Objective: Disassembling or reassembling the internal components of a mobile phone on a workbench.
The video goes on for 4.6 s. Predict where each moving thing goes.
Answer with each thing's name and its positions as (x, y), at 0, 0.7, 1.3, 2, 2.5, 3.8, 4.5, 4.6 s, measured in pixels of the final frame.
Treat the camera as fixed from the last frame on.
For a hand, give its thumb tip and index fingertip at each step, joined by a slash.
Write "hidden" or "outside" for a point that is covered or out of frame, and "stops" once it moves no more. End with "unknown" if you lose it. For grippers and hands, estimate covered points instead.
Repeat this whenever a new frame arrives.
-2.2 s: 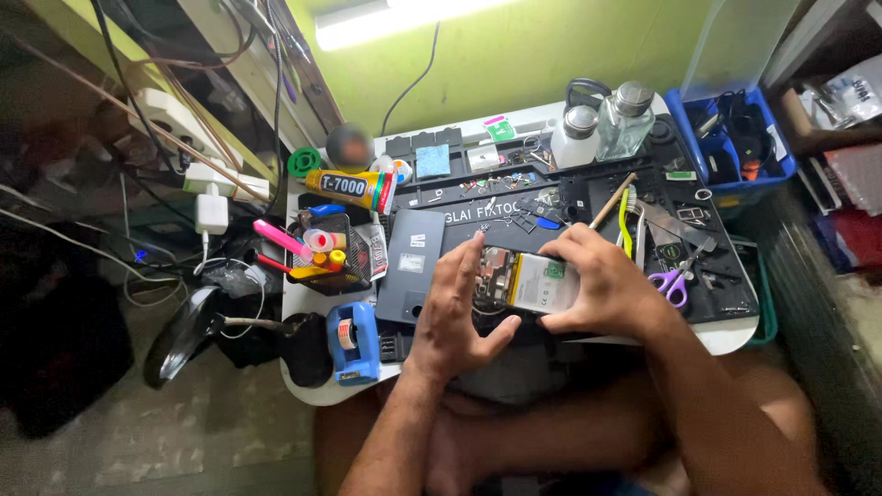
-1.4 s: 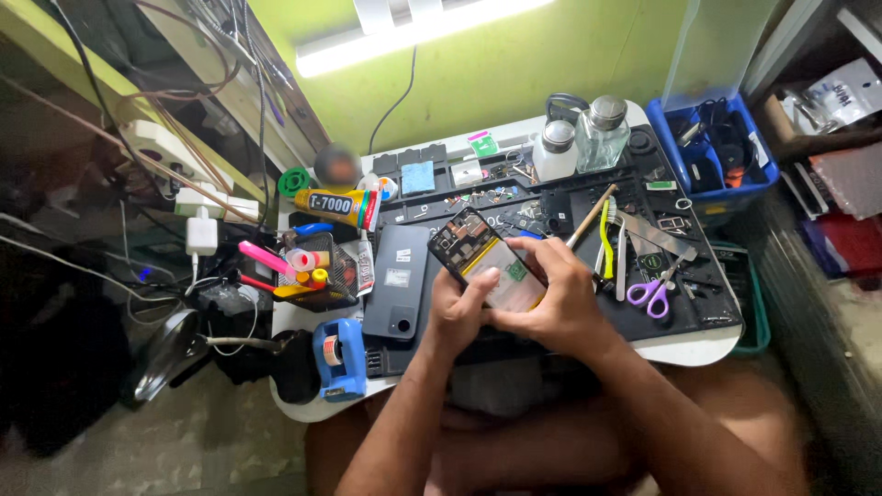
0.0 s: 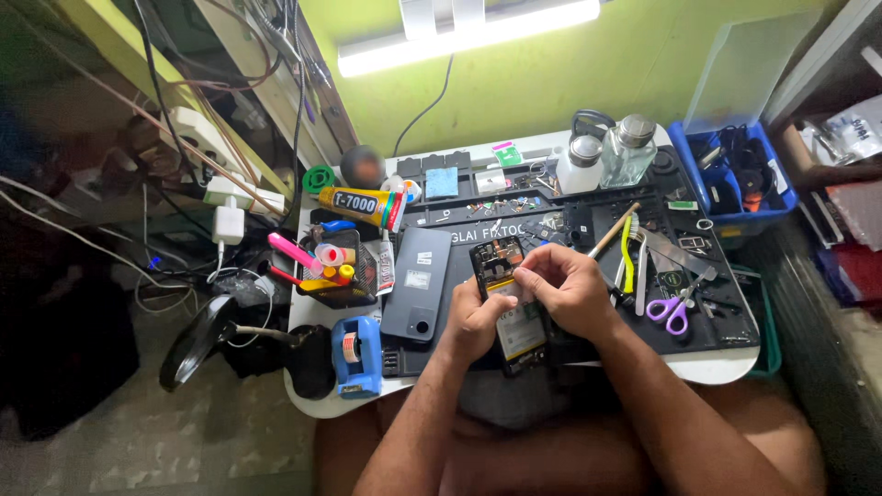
opened phone chassis: (513, 304) (509, 308) (497, 301) (490, 292) stops
white phone battery with yellow edges: (518, 320) (515, 325) (504, 311) stops
left hand: (513, 294)/(513, 287) (510, 294)/(514, 286) (485, 268)/(516, 271) (468, 266)/(487, 239) (470, 271)/(483, 240) (485, 277)/(485, 242) stops
right hand: (515, 270)/(515, 269) (521, 291)/(523, 276) (516, 298)/(526, 278) (506, 299)/(515, 276) (511, 291)/(509, 268) (512, 282)/(517, 283) stops

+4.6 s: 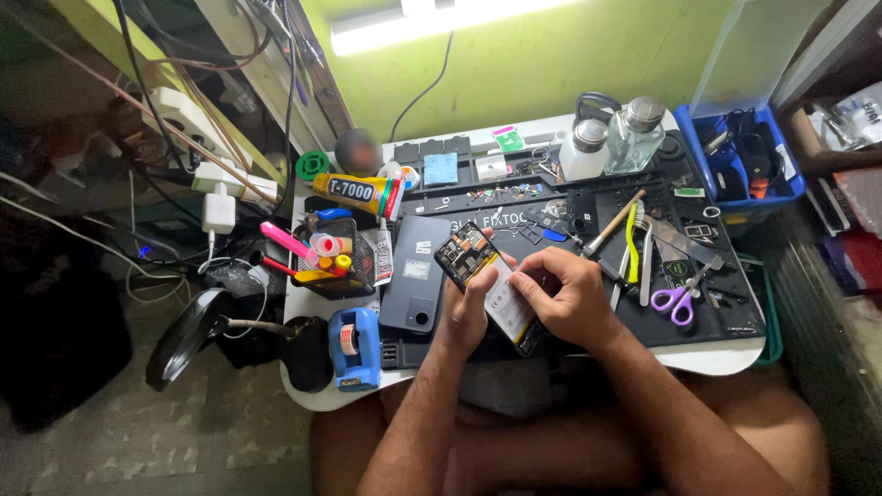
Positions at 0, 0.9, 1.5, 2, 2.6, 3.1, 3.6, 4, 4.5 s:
white phone battery with yellow edges: (503, 300) (503, 301) (504, 302) (503, 303) (503, 304) (507, 303) (516, 301) (560, 244) (565, 252)
left hand: (484, 267)/(484, 229) (485, 267)/(483, 228) (492, 271)/(493, 232) (497, 273)/(499, 237) (499, 276)/(499, 240) (499, 276)/(495, 241) (501, 275)/(497, 240) (501, 272)/(499, 238) (494, 271)/(499, 240)
right hand: (513, 272)/(518, 275) (516, 270)/(518, 276) (515, 273)/(520, 281) (516, 270)/(518, 278) (516, 275)/(518, 282) (519, 273)/(524, 282) (514, 313)/(517, 245) (562, 251)/(562, 220) (579, 239)/(577, 213)

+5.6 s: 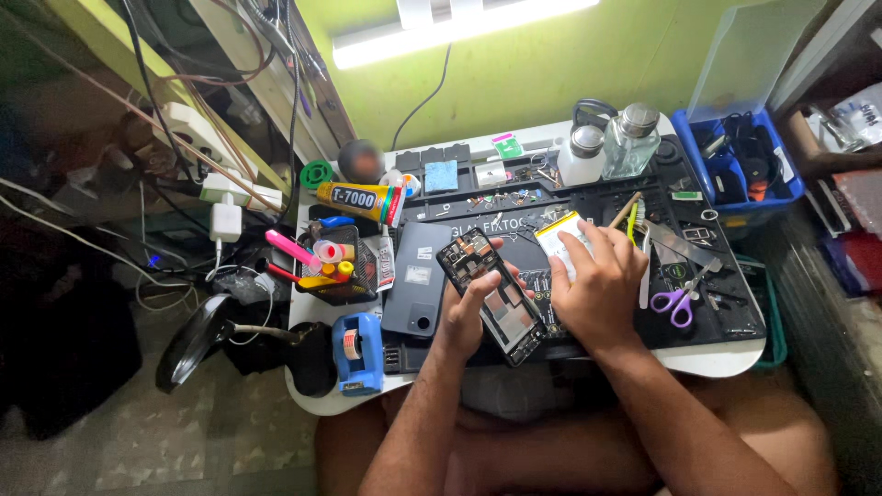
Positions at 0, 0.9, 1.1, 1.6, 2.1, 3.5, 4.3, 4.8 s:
opened phone chassis: (492, 296) (498, 297) (498, 297) (499, 299) (495, 297) (513, 318) stops
left hand: (496, 276)/(501, 241) (504, 258)/(519, 274) (506, 256)/(516, 279) (485, 249)/(507, 283) (457, 255)/(489, 229) (508, 279)/(524, 236) (507, 274)/(522, 237) (503, 271)/(521, 235)
right hand: (555, 257)/(561, 236) (511, 284)/(513, 261) (511, 283)/(513, 261) (520, 273)/(520, 260) (523, 277)/(515, 263) (511, 289)/(518, 287) (508, 293)/(515, 287) (507, 296)/(511, 285)

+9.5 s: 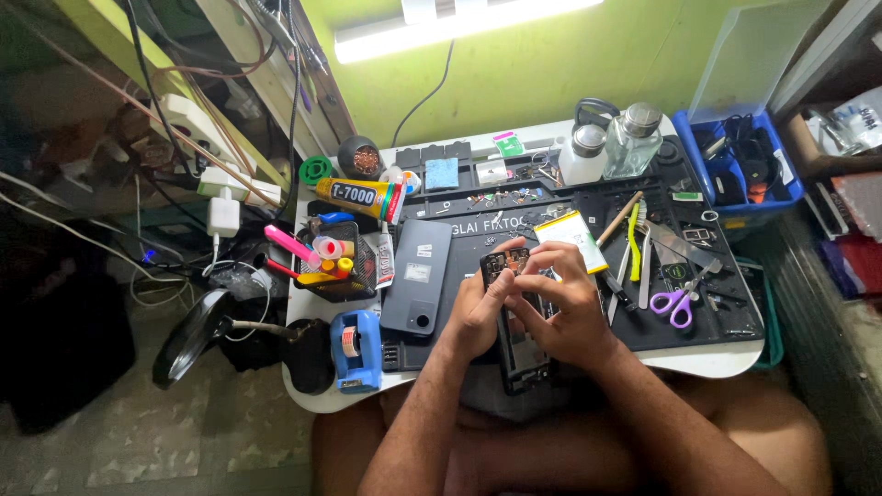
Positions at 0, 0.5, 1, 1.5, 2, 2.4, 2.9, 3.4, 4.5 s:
right hand: (505, 297)/(510, 290) (505, 297)/(510, 289) (505, 297)/(510, 290) (505, 298)/(510, 293) (506, 302)/(517, 295) (507, 302)/(520, 298) stops

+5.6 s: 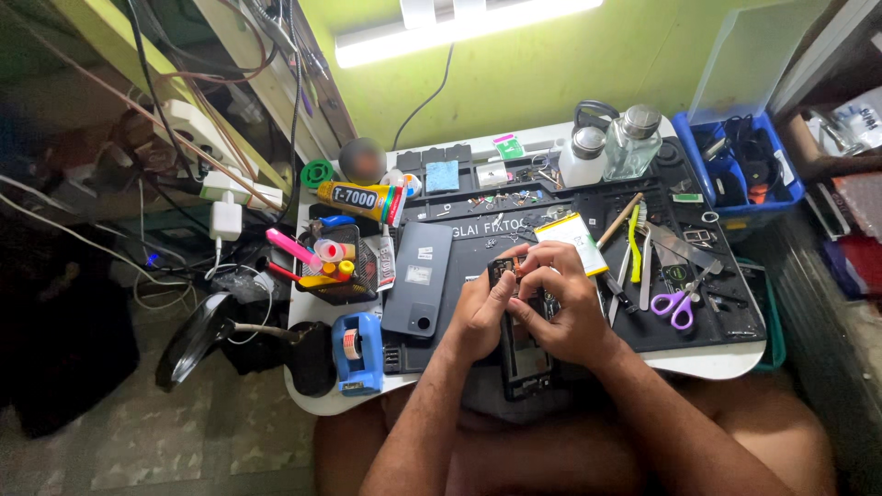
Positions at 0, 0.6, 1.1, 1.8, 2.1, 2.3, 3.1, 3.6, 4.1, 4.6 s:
right hand: (506, 301)/(524, 299) (505, 301)/(525, 300) (505, 302)/(525, 300) (506, 301)/(526, 300) (504, 299)/(522, 302) (505, 302)/(521, 303) (512, 301)/(512, 300) (524, 280)/(523, 260) (520, 279)/(522, 253) (514, 287)/(519, 254)

